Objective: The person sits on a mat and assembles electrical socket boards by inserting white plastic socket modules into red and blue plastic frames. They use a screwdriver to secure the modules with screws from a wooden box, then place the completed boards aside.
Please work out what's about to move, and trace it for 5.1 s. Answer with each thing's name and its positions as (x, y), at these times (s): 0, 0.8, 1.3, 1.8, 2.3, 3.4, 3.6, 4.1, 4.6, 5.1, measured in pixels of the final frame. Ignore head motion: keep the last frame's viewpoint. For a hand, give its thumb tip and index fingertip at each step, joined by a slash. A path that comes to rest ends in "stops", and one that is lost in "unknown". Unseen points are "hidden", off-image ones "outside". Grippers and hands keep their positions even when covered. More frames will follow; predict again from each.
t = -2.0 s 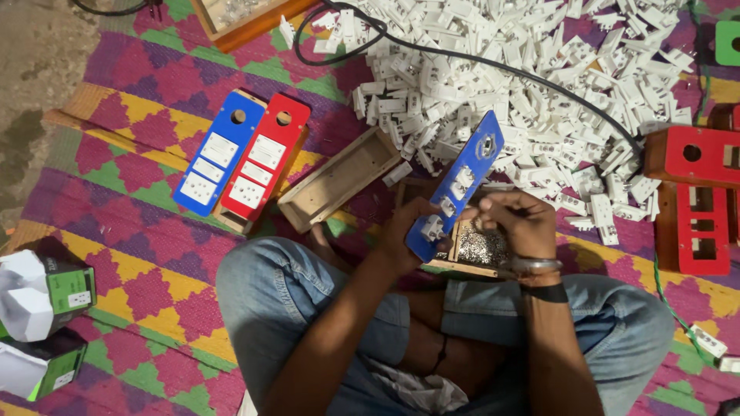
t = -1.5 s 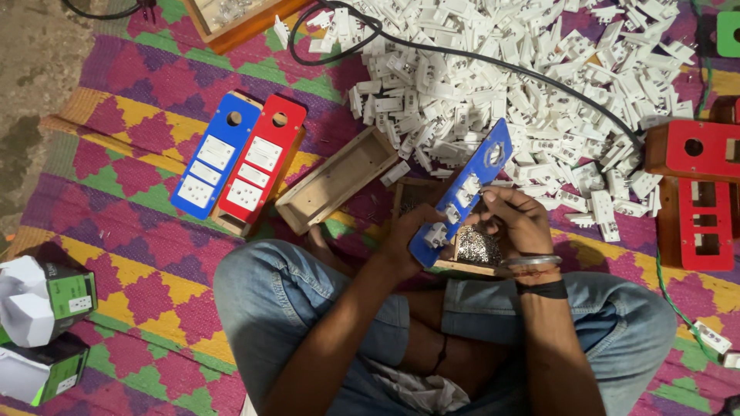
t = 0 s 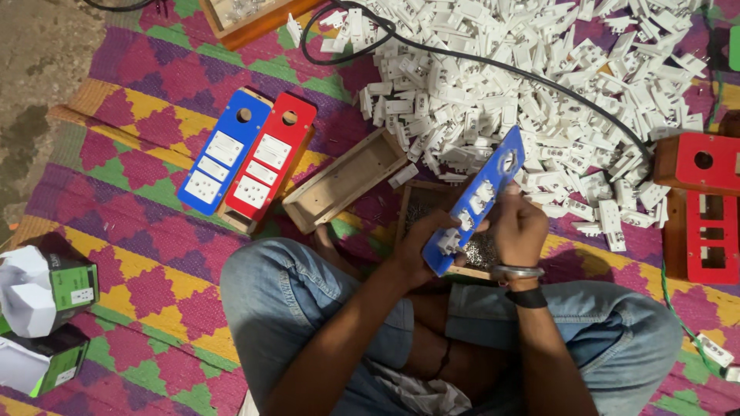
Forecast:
blue faceplate with white sockets: (474, 201) (454, 184) (457, 183) (456, 183) (460, 185) (469, 193) (468, 192) (473, 196) (469, 193) (474, 198)
left hand: (449, 220)/(472, 210) (428, 195)/(465, 187) (431, 197)/(459, 189) (430, 197)/(455, 191) (438, 202)/(461, 196) (449, 208)/(466, 201) (452, 211)/(467, 180) (457, 218)/(472, 182) (453, 212)/(470, 179) (455, 214)/(471, 193)
right hand: (510, 187)/(492, 212) (517, 210)/(490, 191) (480, 250)/(490, 244) (473, 250)/(482, 247) (489, 231)/(485, 228) (486, 207)/(488, 204) (483, 207)/(488, 202) (487, 204)/(485, 215) (484, 208)/(488, 203) (495, 197)/(486, 224)

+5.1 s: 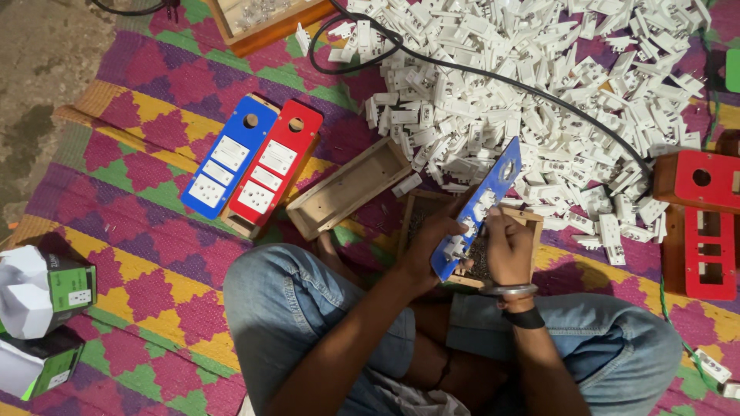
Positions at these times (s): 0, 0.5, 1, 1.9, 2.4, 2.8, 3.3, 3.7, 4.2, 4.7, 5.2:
blue faceplate with white sockets: (476, 209) (450, 190) (459, 192) (465, 196) (476, 205) (495, 227) (493, 227) (493, 228) (496, 230) (495, 232) (477, 202)
left hand: (458, 224)/(473, 204) (427, 199)/(453, 198) (431, 199)/(465, 204) (448, 212)/(465, 205) (465, 227)/(474, 190) (481, 247)/(494, 214) (482, 248)/(499, 208) (482, 251)/(497, 210) (487, 253)/(502, 210) (486, 252)/(500, 210) (462, 221)/(467, 198)
right hand: (496, 209)/(487, 235) (504, 228)/(489, 196) (516, 230)/(494, 201) (478, 260)/(489, 246) (501, 247)/(496, 242) (519, 215)/(516, 212) (518, 217)/(514, 211) (519, 212)/(521, 209) (520, 212)/(532, 214) (526, 213)/(538, 217) (497, 251)/(507, 241)

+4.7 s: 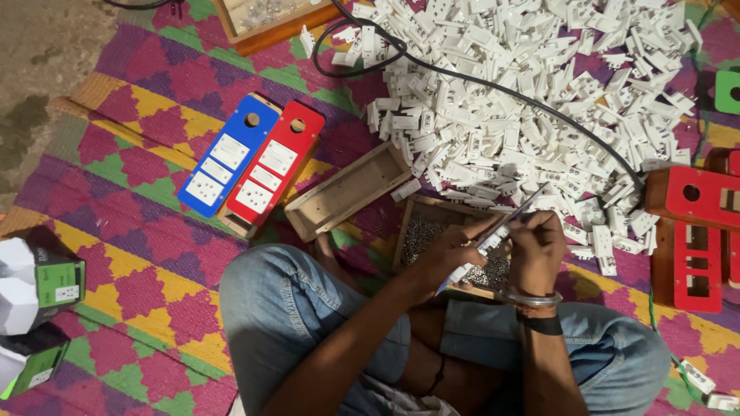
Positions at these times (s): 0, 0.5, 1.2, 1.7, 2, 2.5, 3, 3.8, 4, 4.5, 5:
blue faceplate with white sockets: (490, 239) (474, 210) (481, 216) (491, 229) (486, 231) (485, 228) (489, 230) (492, 230) (494, 230) (497, 229) (500, 215)
left hand: (481, 259)/(496, 218) (459, 227)/(463, 205) (469, 234)/(474, 213) (477, 248)/(482, 224) (478, 250)/(482, 225) (478, 248)/(479, 225) (481, 253)/(479, 227) (487, 254)/(484, 227) (487, 253)/(485, 226) (491, 257)/(489, 228) (463, 259)/(465, 201)
right hand: (520, 222)/(532, 226) (491, 258)/(501, 249) (494, 248)/(493, 239) (504, 233)/(503, 227) (502, 232)/(501, 227) (498, 226)/(501, 225) (506, 222)/(508, 226) (508, 226)/(513, 233) (509, 228)/(515, 235) (511, 227)/(519, 235) (533, 217)/(531, 224)

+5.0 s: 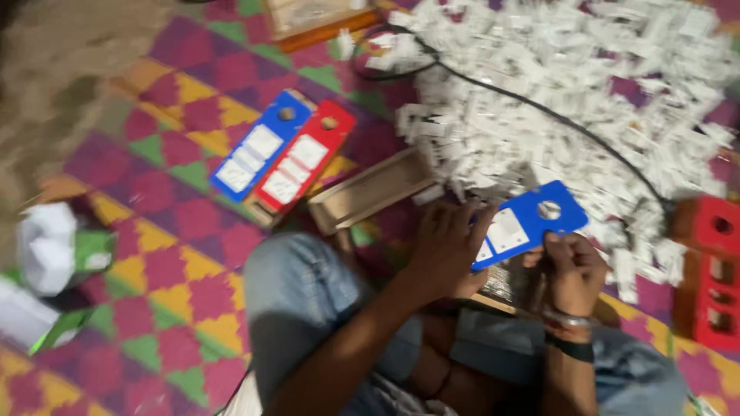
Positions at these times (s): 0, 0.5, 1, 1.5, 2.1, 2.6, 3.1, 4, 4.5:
blue faceplate with white sockets: (520, 226) (383, 184) (364, 170) (350, 175) (337, 182) stops
open wooden box base: (371, 191) (387, 197) (376, 183) (366, 187) (358, 194) stops
red faceplate: (717, 225) (717, 225) (717, 225) (717, 225) outside hidden hidden (533, 235) (492, 247)
orange-sided wooden box base: (683, 222) (683, 222) (683, 222) (683, 222) (709, 248) (535, 234) (518, 244) (417, 175) (466, 160)
left hand: (479, 267)/(486, 209) (375, 208)/(356, 164) (358, 191)/(336, 160) (361, 196)/(326, 152) (437, 211)/(417, 155) (538, 289)/(538, 223) (524, 300)/(536, 232) (411, 181)/(398, 150) (452, 156)/(471, 130)
right hand: (553, 233)/(550, 239) (526, 230)/(526, 225) (507, 236)/(514, 234) (508, 251)/(517, 236) (727, 254)/outside (579, 243)/(581, 232) (541, 256)/(534, 240) (565, 242)/(551, 238) (531, 242)/(535, 230)

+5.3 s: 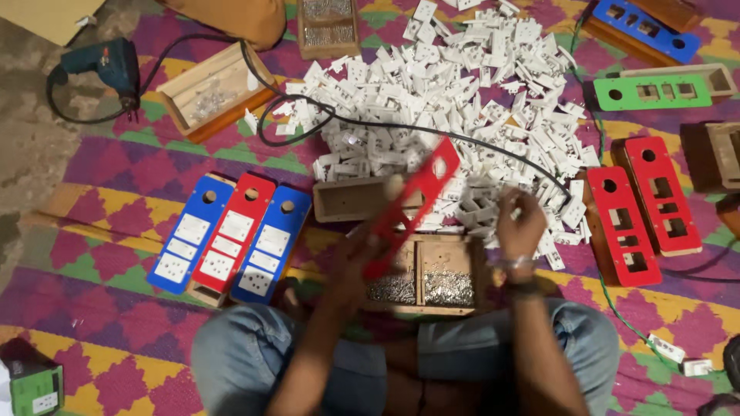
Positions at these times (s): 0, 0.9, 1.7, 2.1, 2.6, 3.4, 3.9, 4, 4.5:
red faceplate: (410, 209) (399, 211) (452, 251) (452, 253) (432, 238) (401, 209) (411, 217) stops
white socket module: hidden (537, 162) (427, 280) (421, 280) (410, 259) (381, 240) (397, 246) (400, 247) (392, 247)
left hand: (377, 239)/(386, 215) (378, 225)/(387, 205) (411, 245)/(438, 232) (417, 256)/(436, 238) (403, 244)/(410, 223) (364, 225)/(380, 207) (385, 230)/(397, 211) (387, 232)/(399, 213) (390, 243)/(396, 226)
right hand: (499, 183)/(493, 186) (519, 153)/(532, 138) (436, 283)/(444, 262) (427, 275)/(422, 259) (419, 275)/(429, 264) (405, 286)/(404, 278) (417, 264)/(413, 257) (416, 266)/(412, 259) (405, 263)/(404, 262)

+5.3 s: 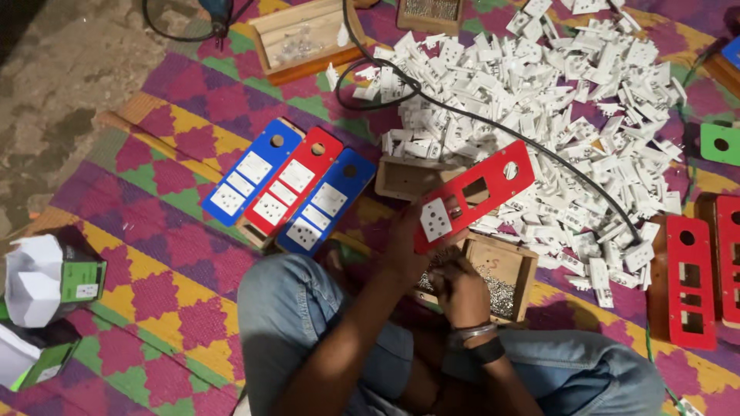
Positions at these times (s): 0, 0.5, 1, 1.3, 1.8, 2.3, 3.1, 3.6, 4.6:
red faceplate: (474, 196) (468, 206) (468, 187) (471, 215) (497, 232) (497, 227) (544, 234) (494, 189) (485, 188)
white socket module: (435, 220) (432, 226) (434, 228) (436, 230) (455, 243) (458, 248) (496, 247) (455, 220) (455, 215)
left hand: (414, 206)/(435, 197) (409, 213)/(428, 203) (451, 205)/(467, 200) (425, 217)/(441, 212) (450, 243)/(454, 229) (461, 243)/(475, 229) (476, 267)/(498, 247) (444, 232)/(442, 213) (445, 225)/(444, 211)
right hand: (435, 278)/(436, 270) (455, 263)/(452, 260) (468, 244)/(462, 241) (472, 257)/(469, 249) (469, 244)/(470, 237) (466, 241)/(476, 245) (553, 236)/(547, 231) (523, 244)/(521, 246) (487, 264)/(483, 256)

